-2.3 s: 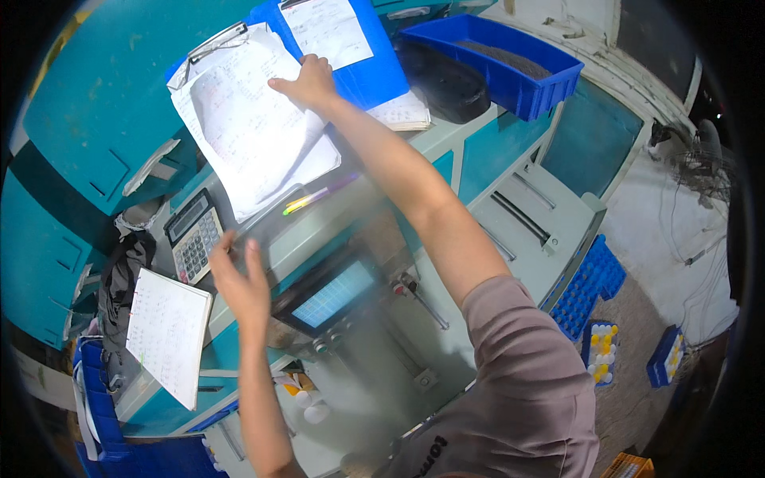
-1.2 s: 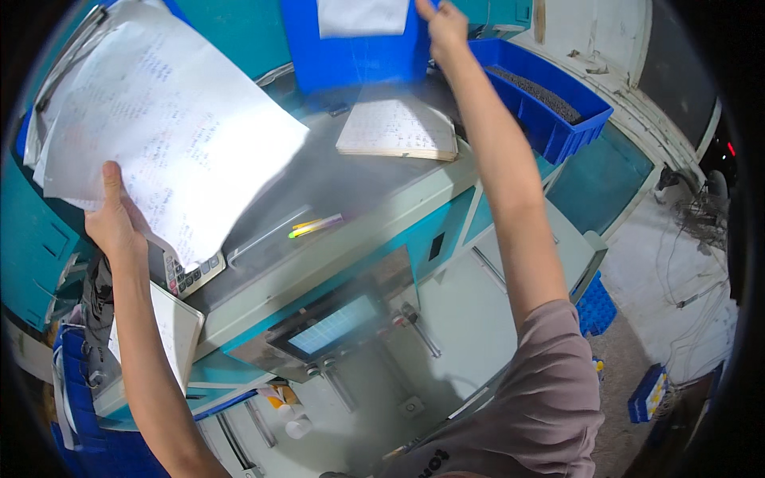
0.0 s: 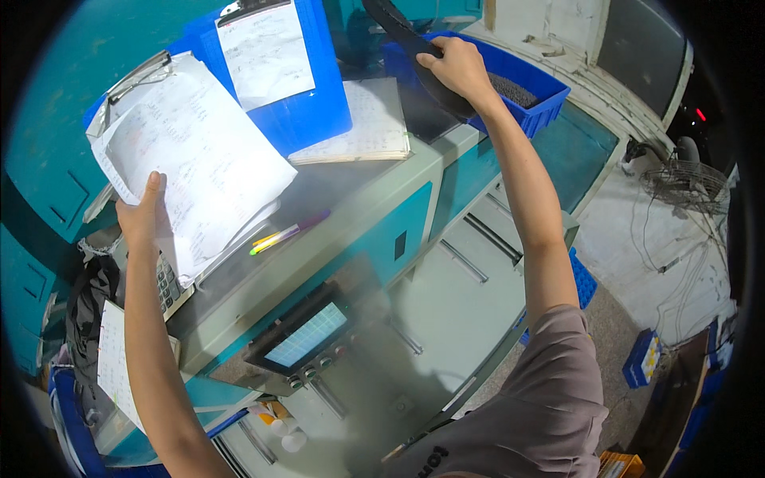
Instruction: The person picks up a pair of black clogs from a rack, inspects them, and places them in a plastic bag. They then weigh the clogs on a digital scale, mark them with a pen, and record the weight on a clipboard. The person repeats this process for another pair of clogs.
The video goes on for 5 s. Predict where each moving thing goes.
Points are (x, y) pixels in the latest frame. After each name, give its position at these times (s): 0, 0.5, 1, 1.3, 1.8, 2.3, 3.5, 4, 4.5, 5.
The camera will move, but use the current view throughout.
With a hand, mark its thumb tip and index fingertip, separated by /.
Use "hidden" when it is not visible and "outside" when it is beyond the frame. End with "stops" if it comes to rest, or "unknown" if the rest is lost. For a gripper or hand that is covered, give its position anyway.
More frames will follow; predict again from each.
black clog sole: (418, 55) (402, 108) (420, 113) (459, 93) (459, 62) (482, 64) stops
yellow and purple pen: (289, 232) (289, 232) (341, 140) (454, 103) (502, 71) (240, 412) (229, 464) (227, 470) outside (198, 460)
left hand: (158, 174)/(136, 184) (190, 325)/(162, 309) (289, 436)/(273, 429) (285, 445)/(274, 439) (293, 444)/(278, 437) (265, 439)/(246, 425) (239, 458)/(221, 446) (243, 459)/(230, 456) (252, 470)/(237, 465) (175, 443)/(155, 444)
right hand: (420, 60)/(428, 50) (385, 115)/(390, 110) (362, 155)/(360, 138) (457, 114)/(462, 102) (504, 79)/(511, 68) (259, 395)/(252, 383) (243, 450)/(262, 445) (231, 458)/(256, 460) (245, 457)/(268, 465) (189, 431)/(223, 432)

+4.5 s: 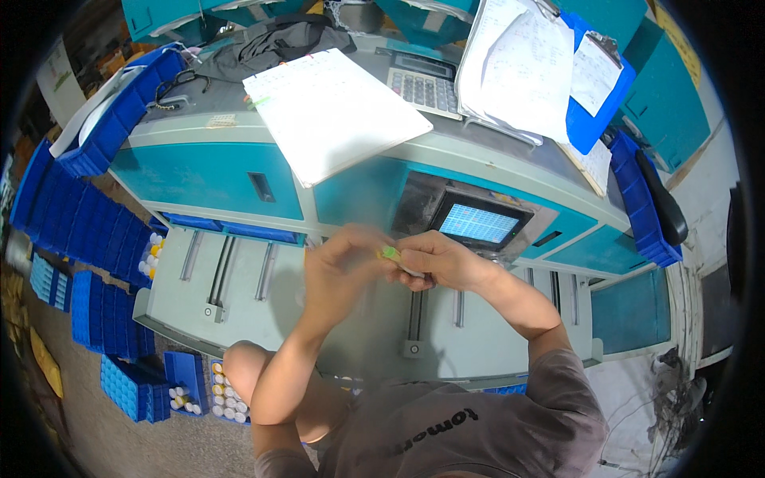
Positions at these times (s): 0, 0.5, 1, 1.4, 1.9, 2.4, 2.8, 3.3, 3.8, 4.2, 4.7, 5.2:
yellow and purple pen: (402, 262) (449, 193) (347, 101) (340, 108) (337, 109) (336, 108) (339, 106) (346, 103) (358, 105) (357, 101) (343, 123) (323, 147)
left hand: (393, 265)/(383, 249) (319, 179)/(273, 163) (348, 184)/(334, 167) stops
right hand: (395, 249)/(389, 277) (444, 175)/(413, 212) (333, 119)/(344, 122) (343, 128)/(358, 132) (341, 129)/(357, 131) (341, 128)/(356, 131) (342, 126)/(357, 129) (355, 116)/(368, 121) (359, 120)/(370, 124) (360, 100)/(364, 97) (378, 132)/(375, 125) (371, 150)/(355, 143)

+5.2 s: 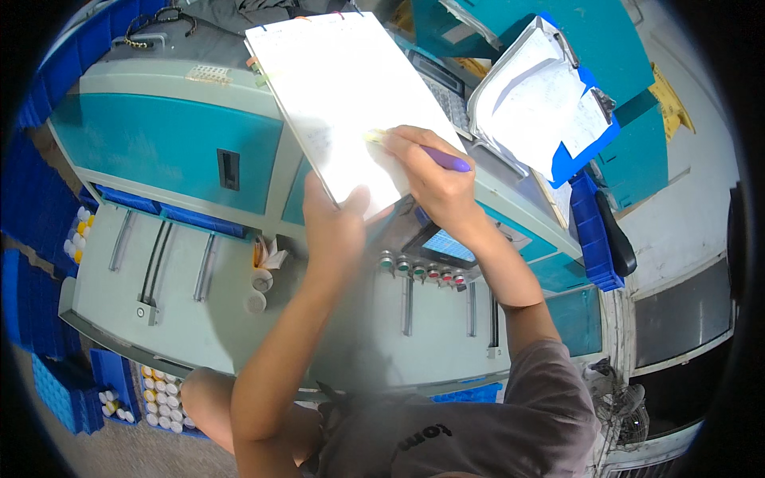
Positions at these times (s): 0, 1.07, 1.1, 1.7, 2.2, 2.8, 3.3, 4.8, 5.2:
yellow and purple pen: (421, 152) (423, 154) (422, 153) (417, 149) (424, 155) (449, 110) (427, 106) stops
right hand: (401, 155)/(392, 144) (405, 153)/(392, 142) (405, 153)/(392, 142) (390, 154)/(390, 145) (403, 150)/(393, 141) (443, 91)/(409, 106) (378, 111)/(390, 120) stops

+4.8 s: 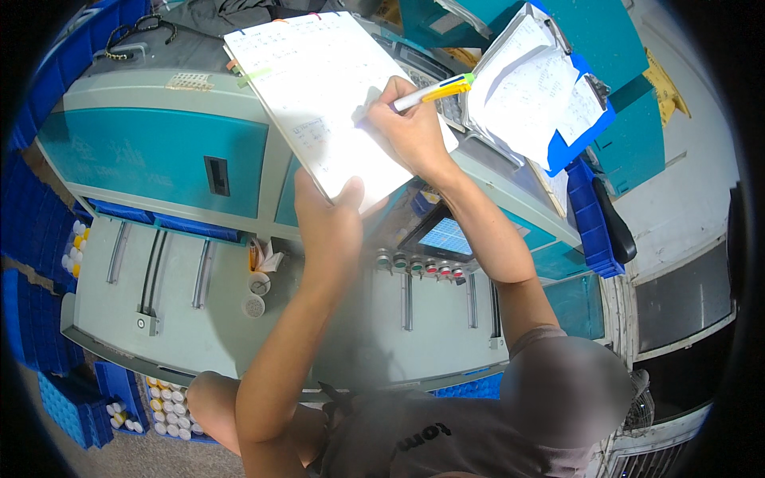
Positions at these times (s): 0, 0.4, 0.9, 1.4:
yellow and purple pen: (415, 99) (416, 98) (423, 98) (419, 115)
right hand: (368, 111)/(382, 116) (366, 110)/(382, 116) (374, 104)/(387, 111) (409, 114)/(400, 87)

